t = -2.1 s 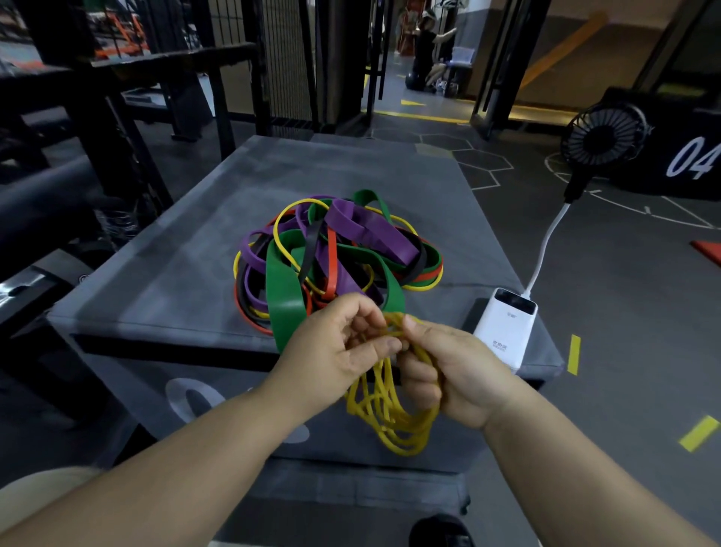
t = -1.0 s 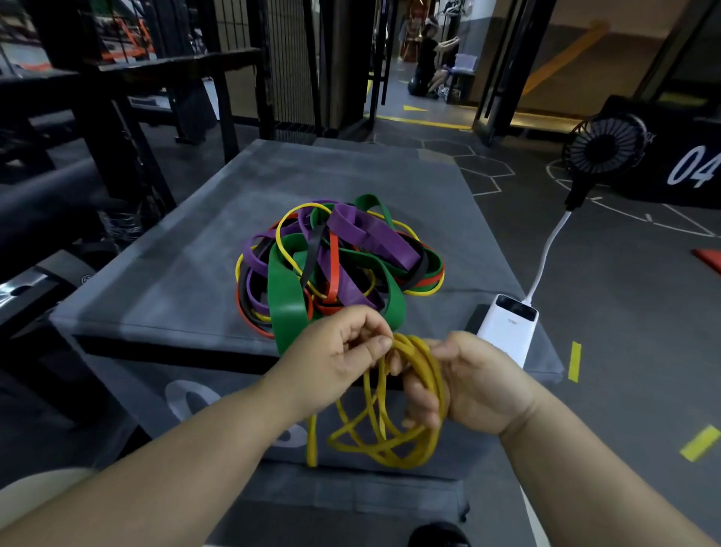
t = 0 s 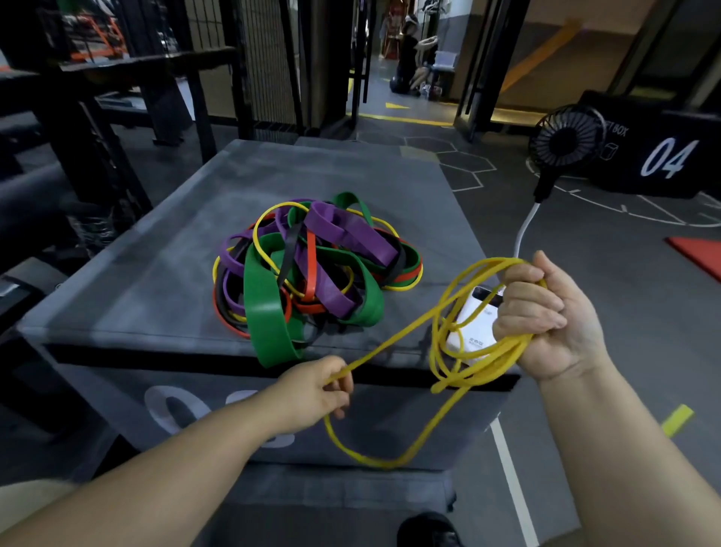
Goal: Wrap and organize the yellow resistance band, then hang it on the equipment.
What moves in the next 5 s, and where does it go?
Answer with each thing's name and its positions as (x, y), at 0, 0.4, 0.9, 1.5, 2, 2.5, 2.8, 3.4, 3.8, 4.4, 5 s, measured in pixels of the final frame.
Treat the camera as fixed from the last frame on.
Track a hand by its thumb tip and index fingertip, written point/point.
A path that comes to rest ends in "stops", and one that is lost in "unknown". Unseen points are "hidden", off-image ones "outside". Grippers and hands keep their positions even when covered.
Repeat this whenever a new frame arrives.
yellow resistance band: (464, 338) (479, 333) (480, 328) (463, 350) (381, 378) (367, 385) (364, 374) (357, 402) (360, 383) (273, 375) outside
left hand: (345, 394)/(347, 393) (340, 370)/(339, 354) (365, 389)/(359, 383) (340, 320)/(335, 355) (351, 340)/(375, 342) (342, 358)/(362, 365) (380, 391)/(381, 362) (345, 358)/(342, 352) (334, 344)/(337, 335) (254, 312)/(238, 318) unknown
right hand: (511, 254)/(511, 278) (533, 254)/(536, 276) (524, 253)/(520, 275) (490, 267)/(483, 297) (382, 320)/(365, 343) (343, 350)/(356, 371) (357, 338)/(365, 386) (347, 389)/(344, 335) (365, 318)/(389, 340) (279, 350)/(264, 326) outside

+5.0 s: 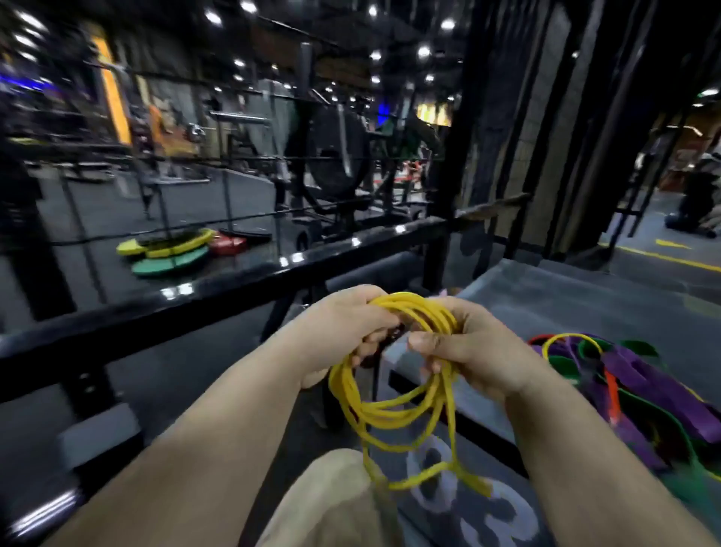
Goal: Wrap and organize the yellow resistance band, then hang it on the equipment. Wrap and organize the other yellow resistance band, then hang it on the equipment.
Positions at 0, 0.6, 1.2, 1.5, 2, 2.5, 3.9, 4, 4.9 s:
yellow resistance band: (400, 381) (203, 349) (22, 283) (1, 274) (46, 287) (74, 315) (36, 305) (37, 303) outside
left hand: (395, 316)/(387, 323) (148, 290)/(159, 287) outside outside outside outside outside/(24, 378) outside/(29, 377) (324, 343)/(329, 361)
right hand: (405, 344)/(404, 328) (173, 261)/(156, 273) outside outside outside outside (34, 360)/(90, 386) (43, 355)/(105, 383) (353, 330)/(330, 357)

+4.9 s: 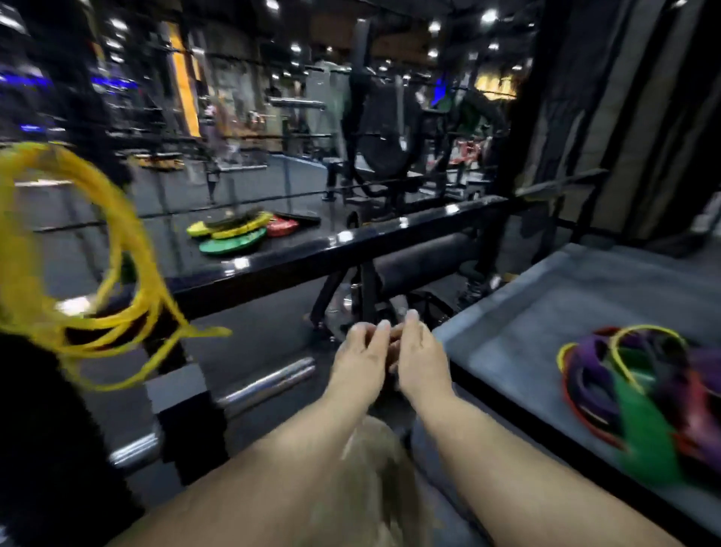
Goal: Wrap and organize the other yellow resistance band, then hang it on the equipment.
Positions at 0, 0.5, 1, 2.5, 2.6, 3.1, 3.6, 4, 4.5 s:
yellow resistance band: (620, 344) (620, 344) (620, 344) outside outside outside outside outside outside
tangled bunch of green, purple, red and black resistance bands: (644, 392) (644, 392) (644, 392) outside outside outside stops
left hand: (383, 320)/(387, 338) (598, 357)/(583, 374) (623, 360)/(580, 353) outside outside outside outside outside outside
right hand: (411, 309)/(387, 334) (665, 384)/(658, 396) (676, 382)/(677, 373) outside outside outside outside outside outside

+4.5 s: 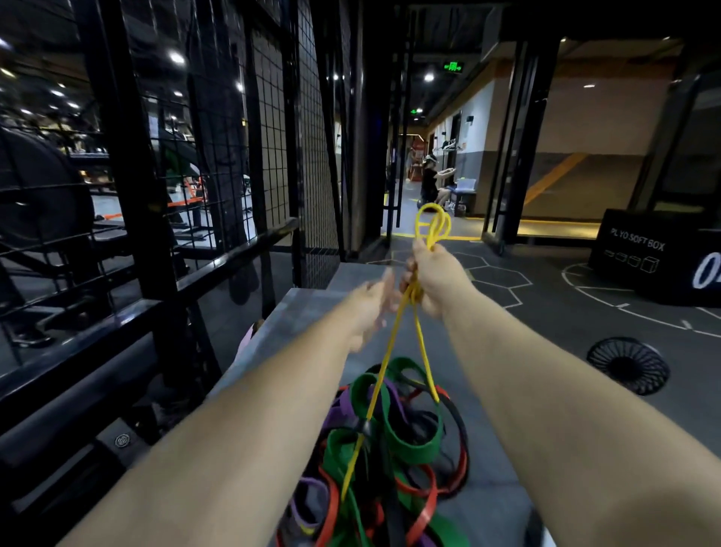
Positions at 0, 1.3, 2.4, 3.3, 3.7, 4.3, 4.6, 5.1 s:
yellow resistance band: (417, 282) (408, 244) (463, 165) (412, 288) (402, 284) (451, 201) (467, 201) (457, 211)
tangled bunch of green, purple, red and black resistance bands: (381, 462) (382, 400) (382, 377) (380, 433) (377, 440) (395, 445) (397, 437) (381, 380)
left hand: (391, 268)/(404, 288) (410, 208)/(411, 211) (379, 195)/(384, 214) (404, 293)/(393, 274) (404, 275)/(381, 264) (396, 311)/(404, 334) (383, 287)/(387, 305) (398, 203)/(398, 225)
right hand: (414, 241)/(411, 253) (371, 259)/(379, 263) (451, 143)/(439, 158) (373, 311)/(387, 303) (381, 289)/(373, 293) (424, 185)/(423, 196) (439, 182)/(437, 198) (415, 207)/(424, 217)

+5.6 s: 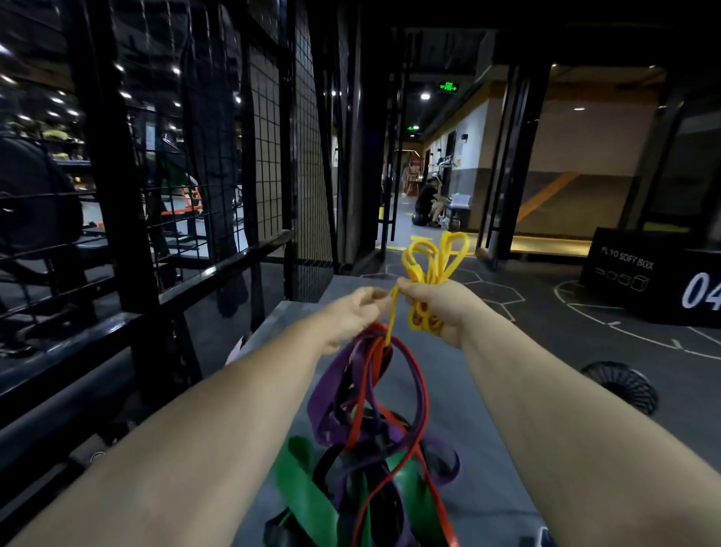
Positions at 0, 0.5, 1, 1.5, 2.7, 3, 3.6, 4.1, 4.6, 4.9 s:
yellow resistance band: (428, 280) (460, 285) (480, 227) (445, 300) (427, 339) (433, 354) (416, 352) (419, 342) (401, 326) (412, 295)
tangled bunch of green, purple, red and black resistance bands: (366, 445) (357, 439) (379, 369) (373, 425) (364, 437) (367, 430) (361, 442) (355, 446) (359, 444) (372, 445)
left hand: (392, 304)/(391, 299) (376, 337)/(366, 302) (394, 228)/(382, 187) (360, 334)/(365, 307) (362, 331)/(369, 307) (361, 323)/(369, 301) (369, 345)/(358, 318) (364, 342)/(360, 342) (368, 323)/(371, 320) (367, 324)/(364, 336)
right hand: (395, 282)/(399, 290) (418, 274)/(427, 288) (436, 226)/(443, 242) (416, 311)/(430, 326) (408, 345)/(416, 363) (420, 357)/(426, 383) (418, 363)/(417, 381) (389, 340)/(401, 349) (376, 341)/(389, 348) (388, 307)/(399, 315)

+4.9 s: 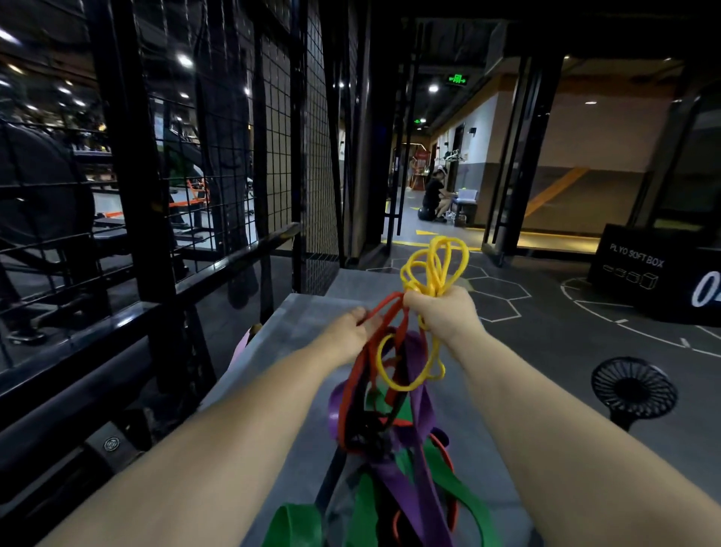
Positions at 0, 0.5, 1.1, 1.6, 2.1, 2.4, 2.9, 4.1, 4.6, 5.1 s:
yellow resistance band: (430, 288) (466, 244) (434, 283) (418, 282) (459, 273) (447, 282) (451, 254) (491, 210) (416, 274) (398, 277)
tangled bunch of green, purple, red and black resistance bands: (389, 434) (393, 406) (377, 403) (384, 410) (391, 403) (387, 401) (384, 424) (396, 453) (368, 399) (371, 403)
left hand: (384, 316)/(380, 328) (361, 321)/(363, 329) (368, 268)/(362, 261) (381, 283)/(384, 276) (373, 303)/(374, 293) (348, 256)/(363, 262) (348, 275)/(359, 283) (394, 405)/(401, 369) (402, 283)/(396, 290) (396, 280)/(369, 288)
right hand: (406, 299)/(417, 307) (442, 249)/(451, 260) (402, 301)/(408, 295) (380, 303)/(398, 295) (413, 273)/(431, 277) (413, 290)/(432, 298) (409, 263)/(438, 265) (448, 201)/(464, 208) (383, 314)/(389, 284) (368, 316)/(393, 279)

